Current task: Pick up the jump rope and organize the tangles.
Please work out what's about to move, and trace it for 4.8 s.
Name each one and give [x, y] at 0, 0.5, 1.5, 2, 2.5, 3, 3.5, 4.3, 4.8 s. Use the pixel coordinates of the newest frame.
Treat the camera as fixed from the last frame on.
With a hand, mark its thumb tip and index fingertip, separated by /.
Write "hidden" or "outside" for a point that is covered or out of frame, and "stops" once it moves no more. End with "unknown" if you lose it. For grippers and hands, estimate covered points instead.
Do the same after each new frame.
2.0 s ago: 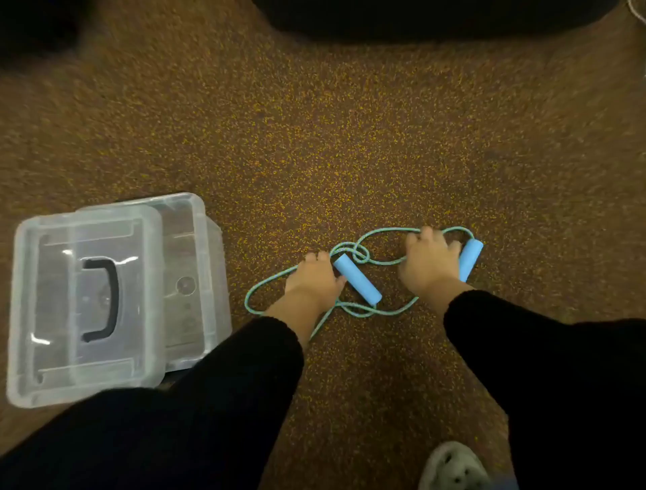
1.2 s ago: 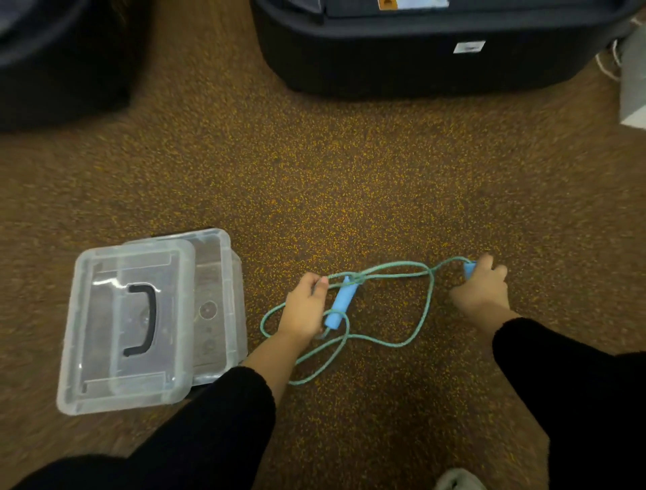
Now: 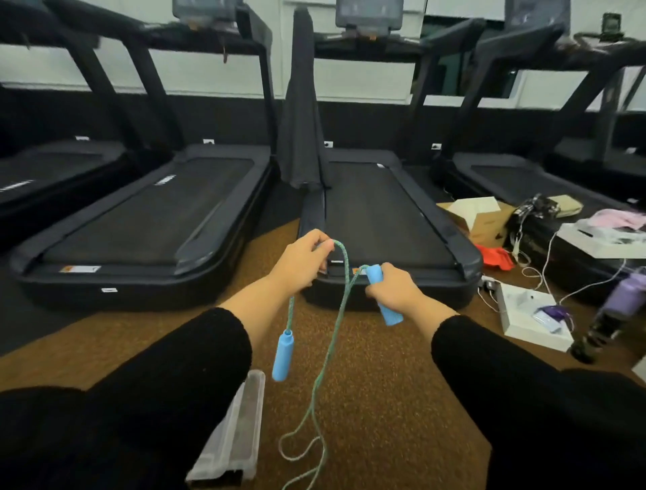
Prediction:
green jump rope with blue handles: [335, 328] [337, 286] [320, 307] [320, 324] [334, 318] [355, 306] [384, 225] [408, 253] [388, 235]
left hand: [331, 241]/[332, 250] [323, 192]/[333, 202] [320, 186]/[323, 182] [276, 210]/[273, 202] [325, 278]/[345, 259] [313, 243]/[331, 244] [324, 267]/[332, 271] [381, 230]/[388, 227] [363, 222]/[364, 243]
right hand: [370, 290]/[378, 281] [357, 202]/[367, 212] [328, 277]/[312, 292] [318, 271]/[313, 293] [323, 245]/[319, 263] [336, 260]/[325, 264] [392, 153]/[372, 145] [391, 184]/[333, 154] [389, 202]/[361, 158]

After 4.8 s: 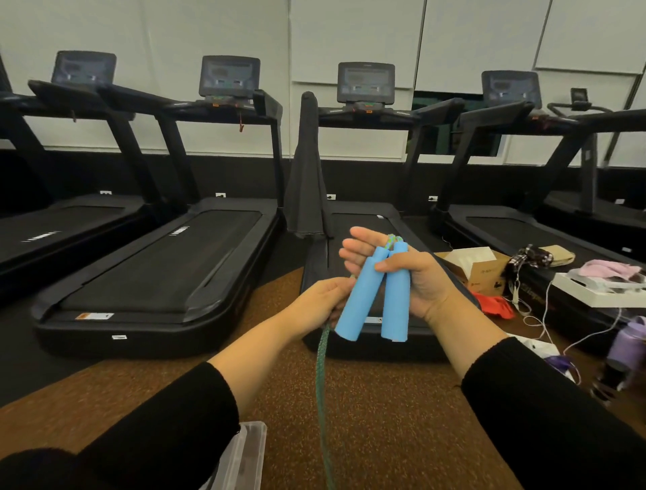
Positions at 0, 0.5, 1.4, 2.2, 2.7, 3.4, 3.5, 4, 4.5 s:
green jump rope with blue handles: [373, 293] [383, 316] [383, 354] [387, 329] [391, 300] [388, 346] [385, 348] [374, 355] [367, 348]
left hand: [356, 280]/[357, 297] [367, 320]/[355, 324] [386, 275]/[369, 284] [382, 312]/[381, 318] [368, 335]/[367, 359] [359, 355]/[355, 371] [357, 352]/[355, 366] [353, 299]/[351, 313] [356, 242]/[357, 257]
right hand: [374, 267]/[350, 236] [375, 288]/[352, 258] [382, 277]/[327, 314] [380, 301]/[346, 266] [385, 284]/[357, 246] [380, 346]/[342, 316] [379, 351]/[338, 323] [369, 368]/[333, 350] [358, 373]/[323, 352]

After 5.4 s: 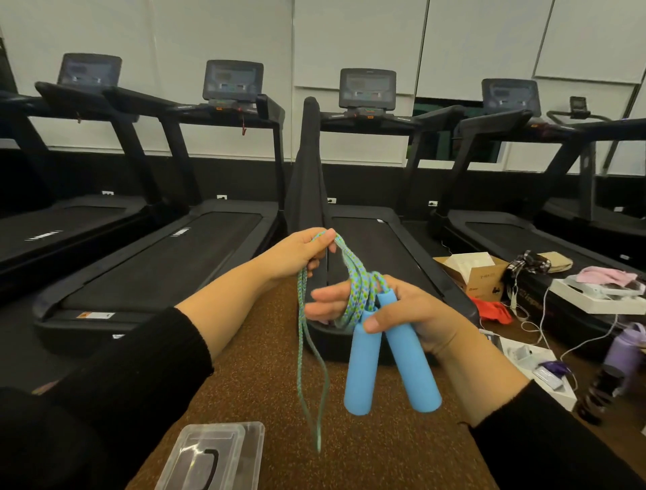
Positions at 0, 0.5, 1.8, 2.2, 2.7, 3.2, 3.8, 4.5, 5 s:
green jump rope with blue handles: [369, 321] [379, 284] [380, 239] [385, 238] [377, 288] [368, 326] [368, 346] [377, 319] [374, 320]
left hand: [336, 231]/[333, 253] [346, 276]/[343, 300] [381, 250]/[385, 228] [370, 262]/[373, 277] [354, 276]/[349, 302] [337, 262]/[359, 278] [348, 242]/[339, 269] [341, 293]/[344, 309] [338, 223]/[375, 237]
right hand: [358, 329]/[310, 296] [378, 272]/[334, 223] [371, 215]/[330, 188] [379, 208]/[344, 183] [366, 280]/[339, 253] [357, 323]/[350, 309] [360, 360]/[323, 349] [370, 301]/[332, 266] [367, 289]/[336, 279]

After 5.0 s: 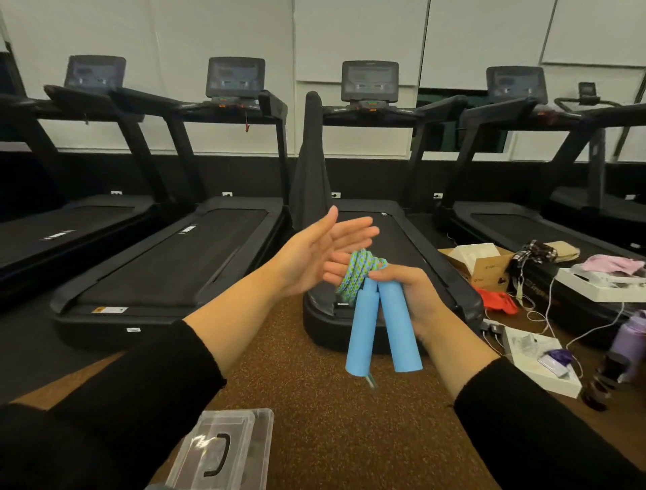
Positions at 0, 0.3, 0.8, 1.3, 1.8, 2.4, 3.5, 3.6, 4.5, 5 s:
green jump rope with blue handles: [371, 301] [368, 302] [358, 299] [351, 300] [358, 308] [345, 312] [352, 297] [356, 299] [365, 302] [361, 304]
left hand: [337, 212]/[373, 225] [360, 256]/[379, 244] [370, 259]/[373, 240] [370, 267]/[375, 248] [385, 277]/[385, 270] [359, 274]/[347, 251] [338, 261]/[351, 257] [342, 268]/[354, 258] [355, 283]/[355, 291] [359, 285]/[373, 289]
right hand: [364, 273]/[335, 264] [372, 256]/[357, 266] [381, 230]/[329, 253] [380, 243]/[363, 261] [370, 269]/[358, 272] [326, 262]/[335, 273] [331, 287]/[332, 284] [336, 293]/[339, 288] [350, 298]/[362, 295] [353, 303]/[357, 297]

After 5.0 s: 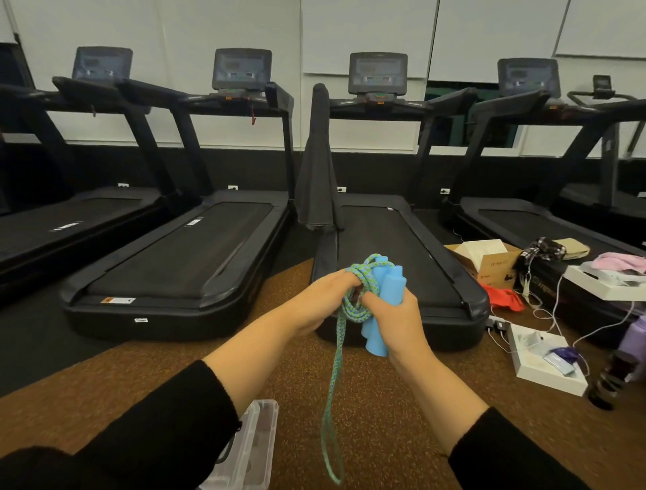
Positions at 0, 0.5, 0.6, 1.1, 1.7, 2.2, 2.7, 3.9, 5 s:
green jump rope with blue handles: [369, 297] [363, 296] [363, 299] [367, 314] [363, 317] [367, 319] [363, 315] [365, 317] [372, 326]
left hand: [367, 278]/[382, 282] [351, 264]/[359, 282] [349, 266]/[349, 286] [353, 278]/[352, 303] [351, 280]/[347, 304] [359, 293]/[369, 312] [356, 290]/[371, 301] [358, 324]/[336, 286] [374, 279]/[376, 286]
right hand: [361, 296]/[366, 290] [352, 281]/[347, 275] [356, 280]/[344, 278] [376, 306]/[348, 295] [348, 321]/[347, 301] [358, 330]/[352, 309] [354, 313]/[347, 301] [347, 327]/[349, 306] [371, 332]/[356, 320]

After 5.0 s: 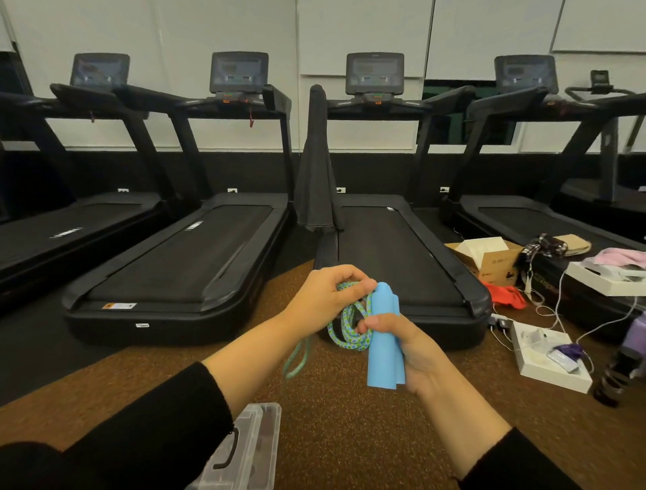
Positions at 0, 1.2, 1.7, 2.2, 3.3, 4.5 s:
green jump rope with blue handles: [371, 328] [367, 324] [368, 331] [378, 324] [371, 337] [354, 357]
left hand: [373, 281]/[375, 287] [356, 296]/[385, 322] [363, 302]/[392, 358] [377, 350]/[339, 341] [388, 299]/[384, 281] [363, 315]/[360, 314]
right hand: [370, 334]/[355, 322] [349, 309]/[358, 296] [353, 317]/[364, 302] [354, 327]/[368, 309] [357, 339]/[343, 309] [330, 367]/[327, 336]

